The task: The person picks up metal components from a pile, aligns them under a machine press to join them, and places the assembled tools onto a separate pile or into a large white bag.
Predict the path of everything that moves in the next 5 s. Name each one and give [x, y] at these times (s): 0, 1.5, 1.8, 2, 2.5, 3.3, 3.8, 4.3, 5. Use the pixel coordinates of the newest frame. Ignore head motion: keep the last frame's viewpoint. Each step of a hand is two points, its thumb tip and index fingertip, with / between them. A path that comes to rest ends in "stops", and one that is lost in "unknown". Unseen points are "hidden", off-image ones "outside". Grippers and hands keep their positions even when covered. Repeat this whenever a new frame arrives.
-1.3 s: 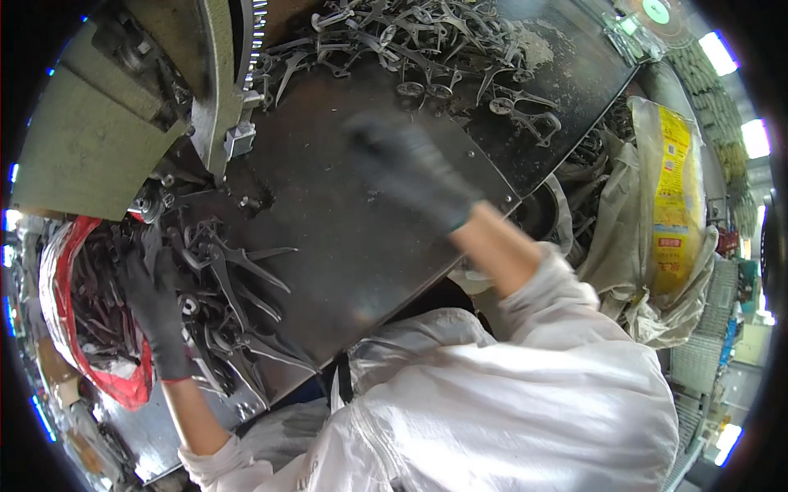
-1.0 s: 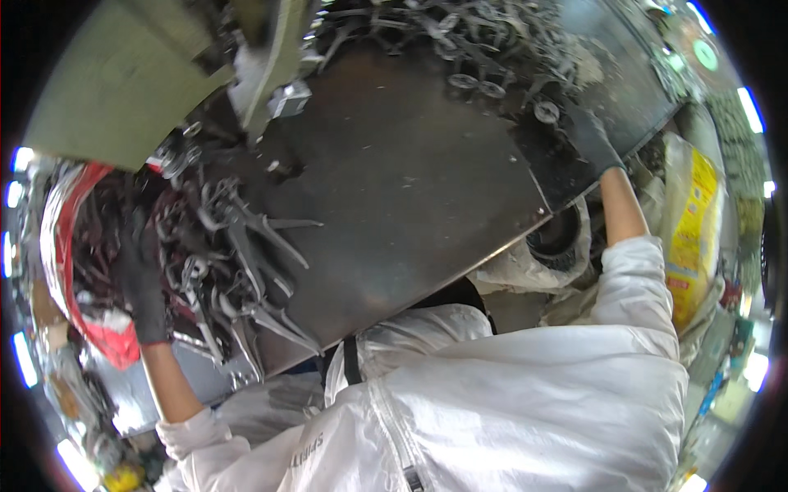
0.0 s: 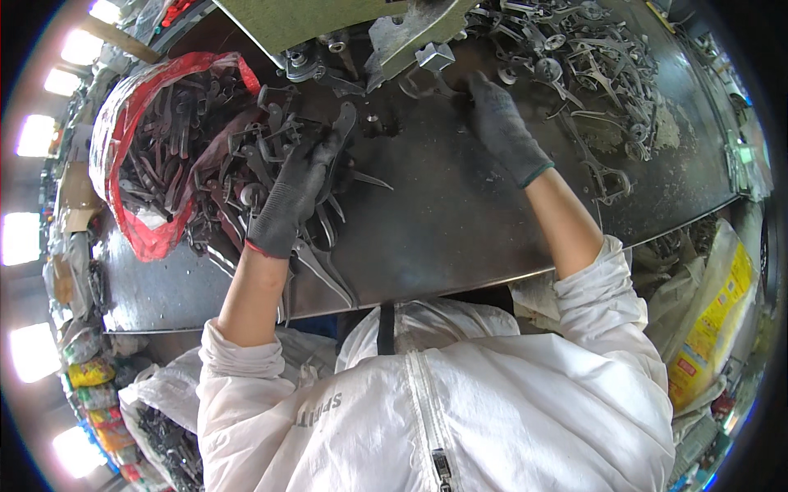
steel plier handle: [335, 145] [381, 144] [354, 145] [367, 132] [365, 145] [361, 118] hidden hidden hidden
steel plier lever with looped jaw: [441, 86] [404, 120] [388, 125] [395, 124] [391, 120] [386, 119] hidden hidden hidden
steel plier handle: hidden hidden [221, 159] [320, 126] [302, 155] [328, 150] [347, 158] [357, 128] [363, 130]
left hand: [335, 135]/[338, 137] [188, 154]/[193, 140] [199, 172]/[254, 149] [285, 151]/[331, 136] [287, 168]/[311, 149] [312, 164]/[342, 157] [345, 151]/[354, 154] [345, 129]/[353, 128] [356, 130]/[368, 129]
right hand: [462, 102]/[458, 82] [395, 128]/[396, 129] [383, 135]/[383, 132] [388, 136]/[386, 131] [389, 132]/[388, 130] [377, 134]/[373, 125] [579, 104]/[560, 80] [405, 106]/[397, 100] [391, 125]/[388, 117]

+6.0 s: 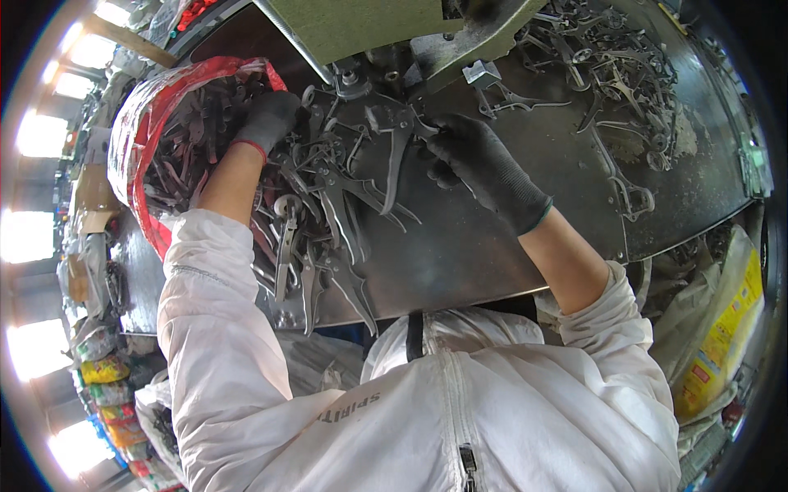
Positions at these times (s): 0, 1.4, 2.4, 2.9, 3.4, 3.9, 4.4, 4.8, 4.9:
steel plier handle: hidden hidden hidden [212, 154] [303, 164] [419, 167] [387, 156] [359, 155] [380, 139]
steel plier lever with looped jaw: [512, 101] [512, 101] [512, 101] [512, 101] [495, 104] [467, 121] [435, 128] [452, 100] [433, 110]
left hand: [291, 116]/[291, 113] [347, 155]/[344, 145] [195, 144]/[182, 121] [208, 178]/[214, 167] [308, 171]/[322, 172] [409, 209]/[410, 173] [391, 167]/[386, 158] [366, 149]/[359, 146] [371, 136]/[378, 138]
right hand: [431, 139]/[422, 136] [416, 73]/[411, 68] [662, 265]/[671, 242] [600, 166]/[601, 129] [521, 129]/[500, 106] [481, 118]/[458, 114] [480, 101]/[485, 65] [459, 110]/[457, 92] [442, 107]/[432, 105]

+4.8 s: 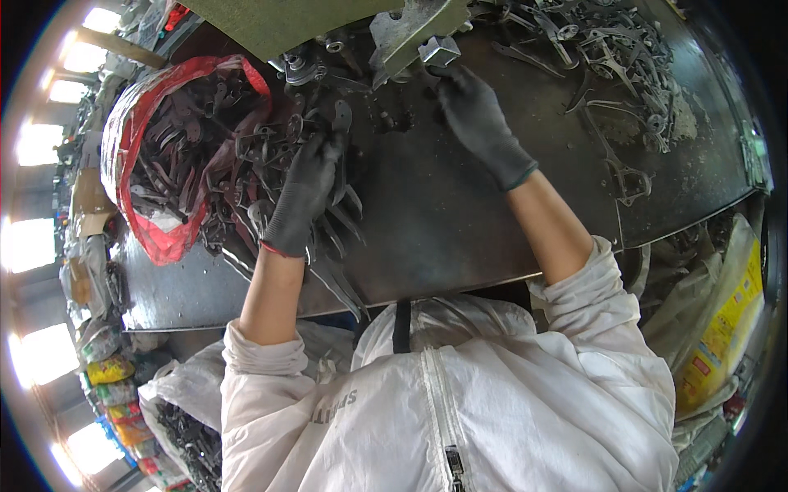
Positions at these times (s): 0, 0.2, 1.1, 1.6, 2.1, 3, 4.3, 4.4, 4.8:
steel plier handle: [339, 141] [359, 124] [355, 130] [392, 138] [352, 217] stops
steel plier lever with looped jaw: [433, 81] [412, 92] [391, 104] [422, 118] hidden hidden hidden hidden hidden
steel plier handle: hidden hidden hidden hidden [198, 185] [358, 121] [390, 138] [391, 137] [365, 120]
steel plier lever with looped jaw: [617, 166] [617, 166] [617, 166] [617, 166] [564, 140] [403, 95] [396, 120] [402, 119] [398, 114]
left hand: [346, 135]/[341, 132] [349, 121]/[360, 123] [229, 123]/[226, 121] [208, 138]/[201, 131] [199, 181]/[209, 173] [350, 126]/[353, 121] [199, 119]/[195, 102] [203, 119]/[196, 100] [409, 172]/[400, 131]
right hand: [442, 91]/[440, 73] [421, 89]/[412, 87] [394, 111]/[391, 106] [408, 132]/[404, 130] [557, 123]/[523, 98] [419, 107]/[409, 93] [404, 128]/[402, 126] [407, 128]/[404, 127] [410, 135]/[406, 122]

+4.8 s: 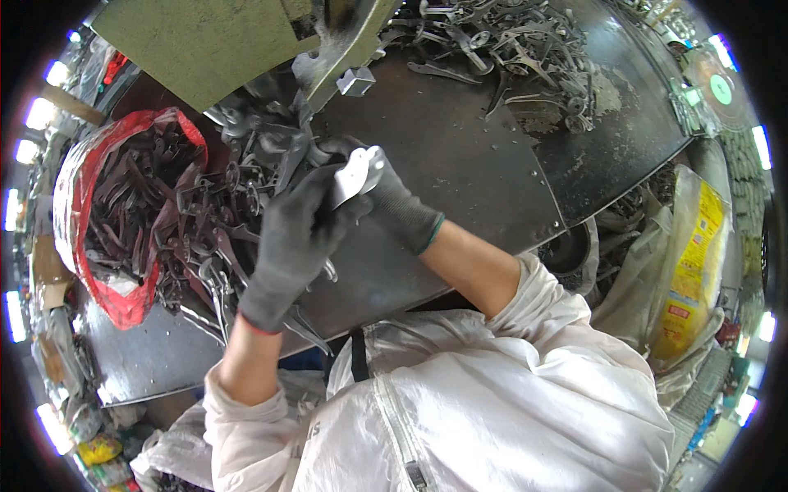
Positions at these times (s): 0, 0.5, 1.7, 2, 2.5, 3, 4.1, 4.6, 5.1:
steel plier handle: [348, 182] [285, 178] [302, 173] [293, 168] [310, 187] [285, 225] hidden hidden hidden
steel plier lever with looped jaw: hidden [523, 68] [323, 150] [317, 151] [326, 163] hidden hidden hidden hidden
bunch of assembled steel pliers: hidden hidden hidden hidden [253, 254] [241, 264] [244, 257] [219, 251] hidden
left hand: [341, 203]/[327, 166] [299, 187]/[294, 187] [289, 163]/[299, 156] [275, 168]/[286, 159] [182, 331]/[169, 316] [247, 332]/[220, 320] [253, 314]/[208, 286] [254, 366]/[186, 346] outside
right hand: [337, 168]/[332, 156] [502, 93]/[509, 82] [332, 160]/[324, 145] [324, 163]/[321, 145] [330, 172]/[320, 163] [277, 214]/[268, 197] [276, 254]/[267, 236] [295, 220]/[275, 196] outside

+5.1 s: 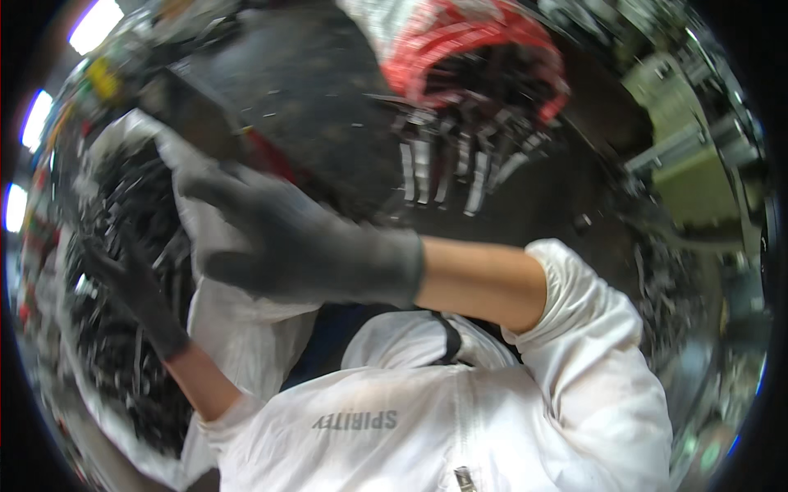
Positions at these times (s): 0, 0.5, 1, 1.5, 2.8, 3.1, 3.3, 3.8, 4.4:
bunch of assembled steel pliers: [458, 154] [501, 157] [504, 147] [511, 207] hidden hidden hidden hidden hidden
thin steel plier piece: hidden hidden hidden [412, 114] [417, 143] hidden hidden hidden hidden
left hand: [130, 221]/[96, 227] [453, 137]/[458, 139] [490, 129]/[480, 110] [498, 222]/[466, 168] [395, 153]/[392, 144] [122, 140]/[155, 75] [395, 78]/[420, 58] [490, 92]/[476, 74] [508, 132]/[503, 143]
right hand: [211, 251]/[183, 189] [550, 160]/[575, 149] [527, 127]/[539, 116] [539, 213]/[544, 195] [567, 277]/[563, 262] [551, 262]/[542, 247] [561, 273]/[555, 256] [660, 342]/[675, 346] [634, 341]/[644, 338]

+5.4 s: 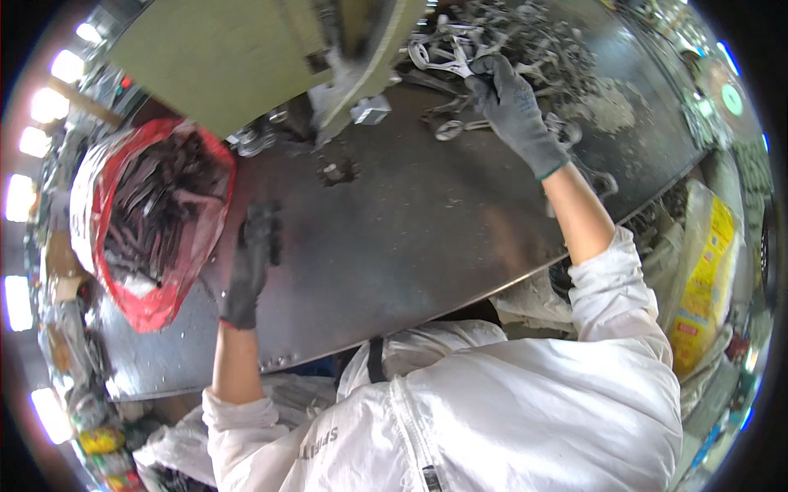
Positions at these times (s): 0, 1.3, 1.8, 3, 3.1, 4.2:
steel plier handle: [271, 234] [315, 194] [337, 195] [299, 274] stops
steel plier lever with looped jaw: [458, 65] [326, 171] [344, 178] [296, 270] stops
steel plier handle: hidden hidden [218, 222] [312, 183] [308, 184] [313, 197]
steel plier lever with round disc: [465, 125] [465, 125] [465, 125] [330, 166] [326, 167] [326, 172]
left hand: [259, 218]/[271, 211] [211, 204]/[205, 194] [218, 226]/[219, 213] [308, 183]/[318, 184] [306, 182]/[316, 182] [191, 201]/[188, 191]
right hand: [472, 82]/[479, 67] [344, 180]/[341, 163] [355, 187]/[351, 173] [340, 165]/[336, 158] [337, 166]/[333, 160] [341, 181]/[336, 170]

